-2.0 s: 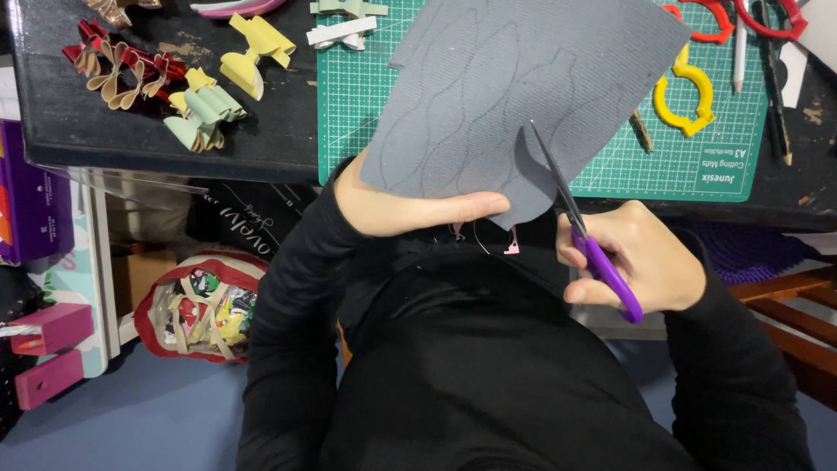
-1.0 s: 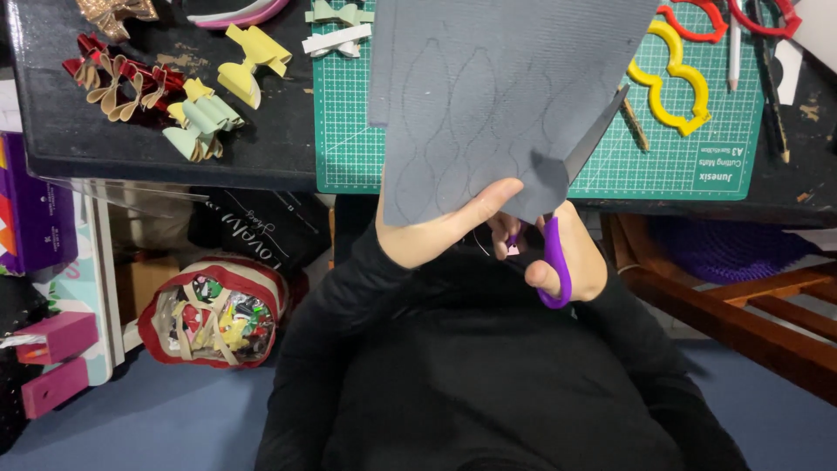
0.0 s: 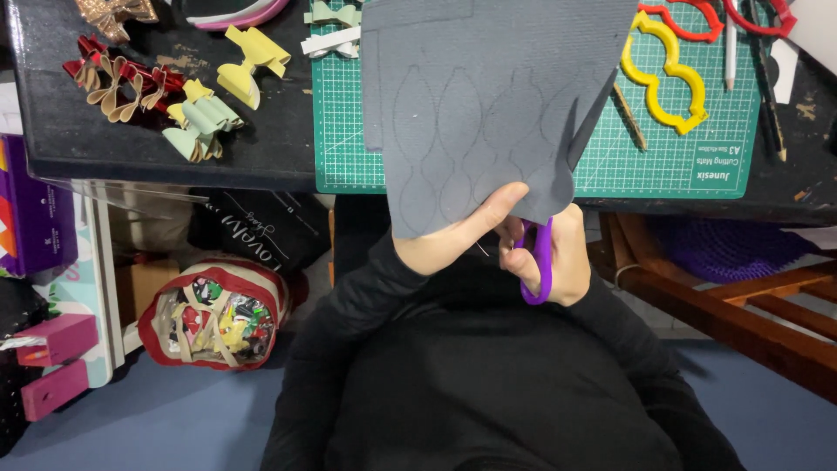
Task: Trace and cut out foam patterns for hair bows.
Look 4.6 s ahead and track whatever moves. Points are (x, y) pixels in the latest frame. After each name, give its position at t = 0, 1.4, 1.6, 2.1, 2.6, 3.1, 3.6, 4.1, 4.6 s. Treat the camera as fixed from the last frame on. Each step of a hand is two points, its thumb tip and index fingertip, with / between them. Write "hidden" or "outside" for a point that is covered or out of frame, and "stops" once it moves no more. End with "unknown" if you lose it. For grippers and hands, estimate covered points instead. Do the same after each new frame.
gray foam sheet with traced patterns: (490, 105) (505, 143) (503, 143) (503, 143) (495, 139) (490, 145) (488, 146) stops
purple-handled scissors: (549, 203) (575, 180) (575, 180) (582, 181) (583, 184) (586, 194) stops
left hand: (516, 197)/(519, 180) (501, 203)/(496, 182) (502, 205)/(495, 181) (496, 202)/(488, 170) (487, 201)/(481, 164) (482, 204)/(473, 147) (479, 208)/(466, 150) (472, 203)/(463, 141) (470, 204)/(467, 146)
right hand: (512, 263)/(518, 241) (535, 245)/(514, 190) (535, 246)/(514, 195) (541, 246)/(518, 195) (547, 252)/(518, 230) (546, 264)/(518, 208) (549, 259)/(527, 242) (558, 270)/(546, 258) (566, 274)/(539, 250)

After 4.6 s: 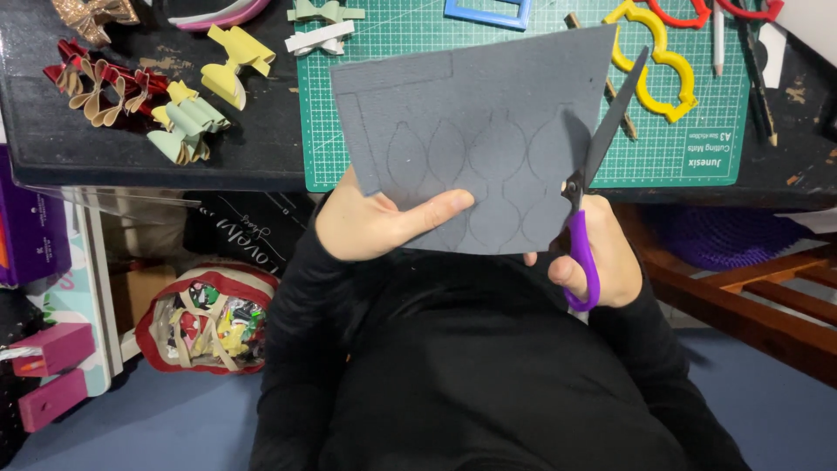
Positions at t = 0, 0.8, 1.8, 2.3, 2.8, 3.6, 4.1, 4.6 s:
gray foam sheet with traced patterns: (471, 144) (467, 137) (481, 118) (480, 122) (485, 123) (482, 142) (488, 142) (481, 138)
purple-handled scissors: (577, 191) (579, 201) (593, 201) (597, 208) (599, 211) (570, 192) (572, 185) (565, 186)
left hand: (459, 202)/(455, 143) (444, 197)/(441, 130) (447, 178)/(454, 97) (443, 179)/(455, 87) (445, 182)/(456, 92) (455, 196)/(461, 146) (463, 197)/(470, 143) (456, 194)/(462, 141)
right hand: (557, 272)/(531, 247) (553, 277)/(568, 255) (568, 278)/(589, 248) (574, 288)/(607, 255) (575, 289)/(612, 258) (549, 268)/(519, 195) (535, 262)/(506, 215) (526, 254)/(508, 228)

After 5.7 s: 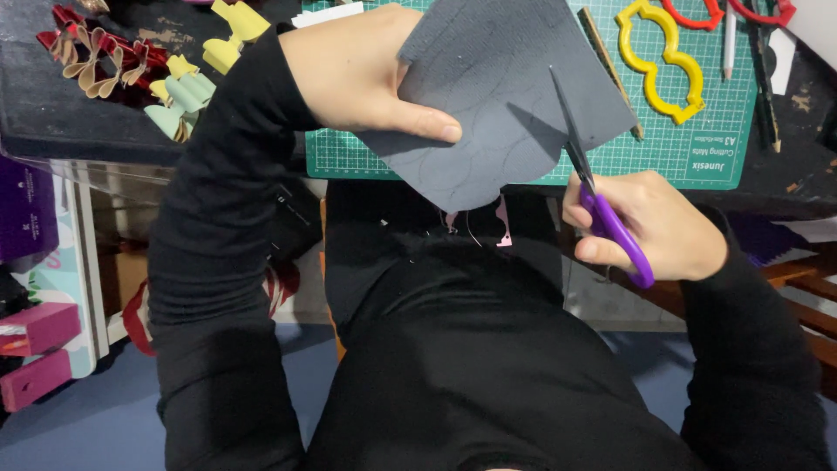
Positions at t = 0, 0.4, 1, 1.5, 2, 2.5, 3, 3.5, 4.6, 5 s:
gray foam sheet with traced patterns: (500, 94) (502, 95) (514, 99) (508, 103) (539, 75) (535, 86) (527, 85) (545, 87) (536, 67) (537, 80)
purple-handled scissors: (585, 178) (590, 187) (594, 189) (587, 188) (593, 173) (567, 184) (564, 184) (568, 181) (550, 165) (551, 167)
left hand: (446, 142)/(479, 56) (448, 144)/(475, 51) (481, 127)/(507, 29) (479, 133)/(513, 43) (389, 110)/(470, 61) (503, 146)/(493, 101) (498, 149)/(487, 98) (493, 154)/(484, 74) (526, 98)/(507, 116) (530, 110)/(515, 107)
right hand: (572, 256)/(597, 227) (570, 261)/(605, 235) (574, 265)/(604, 234) (564, 264)/(603, 240) (538, 242)/(572, 230) (525, 248)/(537, 225) (521, 242)/(536, 231) (517, 230)/(532, 229) (513, 232)/(524, 211) (520, 243)/(532, 211)

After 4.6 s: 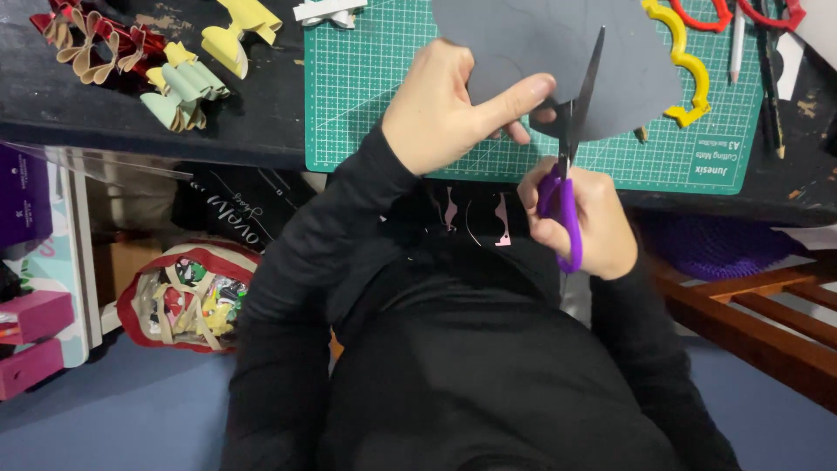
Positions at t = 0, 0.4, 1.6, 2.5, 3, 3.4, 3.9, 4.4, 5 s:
gray foam sheet with traced patterns: (556, 55) (557, 68) (564, 71) (553, 74) (551, 75) (555, 72) (562, 77) (564, 80) (577, 80)
purple-handled scissors: (566, 157) (567, 159) (573, 162) (565, 167) (564, 168) (564, 166) (572, 169) (576, 171) (581, 172)
left hand: (545, 87)/(523, 107) (549, 99)/(533, 97) (557, 105)/(540, 102) (554, 128)/(551, 124) (549, 133)/(548, 135) (551, 124)/(548, 126) (553, 134)/(517, 155) (543, 142)/(449, 171) (555, 137)/(477, 165)
right hand: (527, 225)/(537, 204) (535, 236)/(545, 205) (528, 235)/(558, 219) (538, 247)/(518, 214) (541, 246)/(526, 222) (532, 242)/(530, 224) (549, 249)/(540, 220) (547, 252)/(556, 232) (546, 250)/(559, 222)

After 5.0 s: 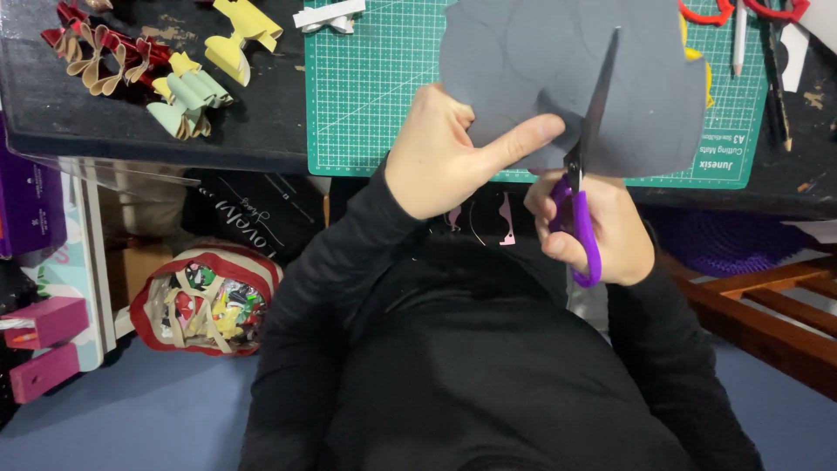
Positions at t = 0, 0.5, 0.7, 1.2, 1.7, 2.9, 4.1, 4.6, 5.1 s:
gray foam sheet with traced patterns: (570, 76) (573, 79) (575, 79) (593, 68) (600, 64) (613, 75) (611, 80) (613, 79) (605, 72)
purple-handled scissors: (577, 167) (580, 167) (582, 170) (575, 157) (571, 151) (589, 167) (595, 175) (595, 174) (581, 170)
left hand: (549, 133)/(473, 163) (547, 139)/(450, 162) (548, 138)/(447, 159) (564, 112)/(548, 120) (554, 103)/(486, 115) (559, 128)/(469, 133) (553, 142)/(459, 130) (561, 142)/(470, 129) (570, 121)/(566, 102)
right hand: (542, 246)/(557, 219) (554, 249)/(564, 221) (549, 250)/(571, 226) (535, 233)/(535, 198) (545, 230)/(534, 204) (556, 247)/(580, 224) (566, 255)/(599, 226) (564, 256)/(602, 227) (541, 254)/(542, 224)

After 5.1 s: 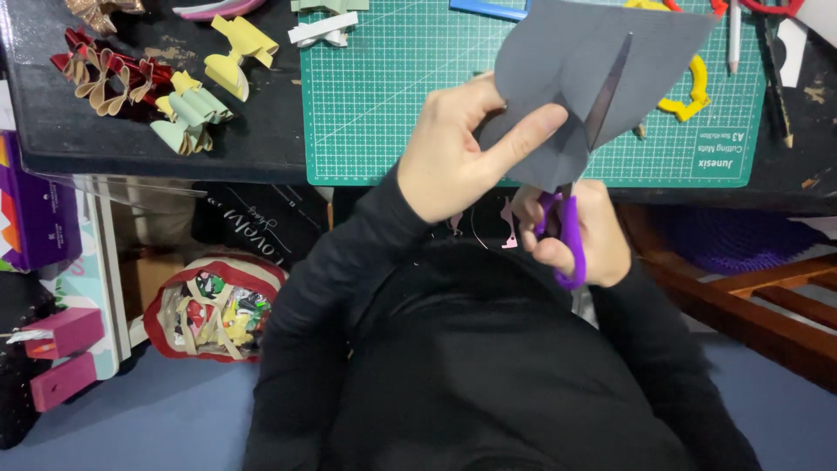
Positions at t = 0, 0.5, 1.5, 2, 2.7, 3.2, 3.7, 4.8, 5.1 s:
gray foam sheet with traced patterns: (588, 76) (577, 91) (563, 92) (580, 98) (574, 103) (575, 108) (571, 105) (571, 104) (576, 109)
purple-handled scissors: (572, 173) (565, 169) (555, 170) (568, 165) (573, 171) (570, 170) (567, 167) (574, 168) (575, 168)
left hand: (555, 125)/(553, 106) (542, 134)/(549, 128) (542, 117)/(547, 102) (549, 108)/(559, 97) (553, 116)/(556, 101) (547, 125)/(555, 126) (539, 121)/(555, 115) (536, 116)/(547, 124) (548, 118)/(558, 113)
right hand: (533, 257)/(537, 227) (530, 248)/(517, 215) (514, 240)/(520, 220) (531, 243)/(504, 186) (539, 255)/(511, 207) (537, 252)/(497, 195) (534, 246)/(502, 195) (540, 249)/(512, 211) (547, 248)/(515, 215)

